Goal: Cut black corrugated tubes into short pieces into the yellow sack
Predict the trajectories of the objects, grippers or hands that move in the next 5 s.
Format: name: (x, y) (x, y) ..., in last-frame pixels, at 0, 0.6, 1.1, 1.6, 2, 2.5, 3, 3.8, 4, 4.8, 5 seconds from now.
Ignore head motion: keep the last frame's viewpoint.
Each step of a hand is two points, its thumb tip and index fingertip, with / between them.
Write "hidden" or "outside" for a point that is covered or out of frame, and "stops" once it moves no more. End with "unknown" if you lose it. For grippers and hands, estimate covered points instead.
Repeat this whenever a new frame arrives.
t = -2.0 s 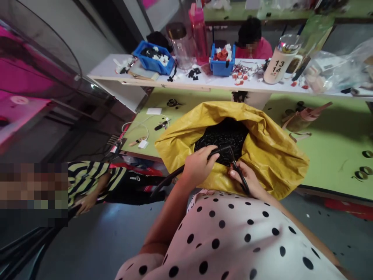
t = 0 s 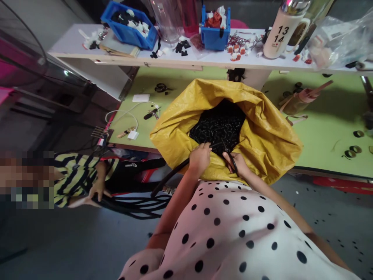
black corrugated tube: (183, 164) (188, 160) (185, 162) (186, 161) (187, 161) (187, 159) (187, 159) (190, 158) (190, 158) (185, 159) (186, 158)

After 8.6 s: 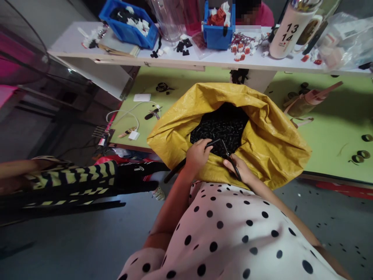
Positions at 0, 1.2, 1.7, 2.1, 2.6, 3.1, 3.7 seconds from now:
black-handled scissors: (231, 159) (230, 158) (231, 158) (230, 156) (232, 155) (247, 147) (235, 151)
black corrugated tube: (191, 156) (192, 155) (191, 155) (191, 155) (191, 155) (205, 153) (212, 158)
left hand: (210, 146)/(213, 141) (211, 146)/(213, 143) (212, 147)/(215, 146) (214, 149)/(218, 149) (216, 148)/(218, 148) (212, 153)/(213, 150) (231, 152)/(222, 151)
right hand: (221, 162)/(231, 165) (220, 161)/(232, 166) (221, 158)/(232, 167) (220, 156)/(232, 163) (223, 153)/(232, 160) (236, 148)/(239, 156) (230, 156)/(228, 159)

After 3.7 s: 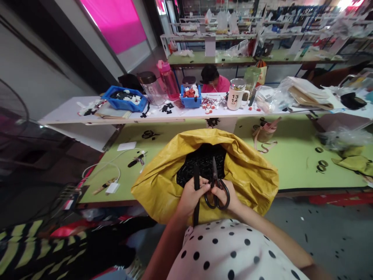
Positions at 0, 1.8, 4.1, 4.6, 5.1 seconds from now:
black-handled scissors: (216, 184) (204, 172) hidden hidden (223, 175)
black corrugated tube: (196, 194) (184, 184) (204, 189) (198, 189) (194, 188)
left hand: (212, 185)/(205, 185) (198, 174)/(185, 177) (229, 196)/(207, 192) (221, 194)/(201, 189) (214, 186)/(197, 185)

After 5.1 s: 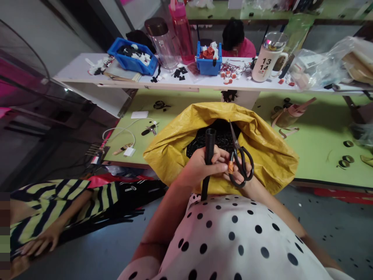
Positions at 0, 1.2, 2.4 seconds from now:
black-handled scissors: (238, 156) (237, 158) (229, 167)
black corrugated tube: (208, 163) (196, 156) (194, 154)
left hand: (231, 165)/(211, 161) (205, 154)/(204, 149) (206, 149)/(206, 146)
right hand: (242, 161)/(229, 170) (225, 164)/(225, 163) (222, 169)/(219, 167)

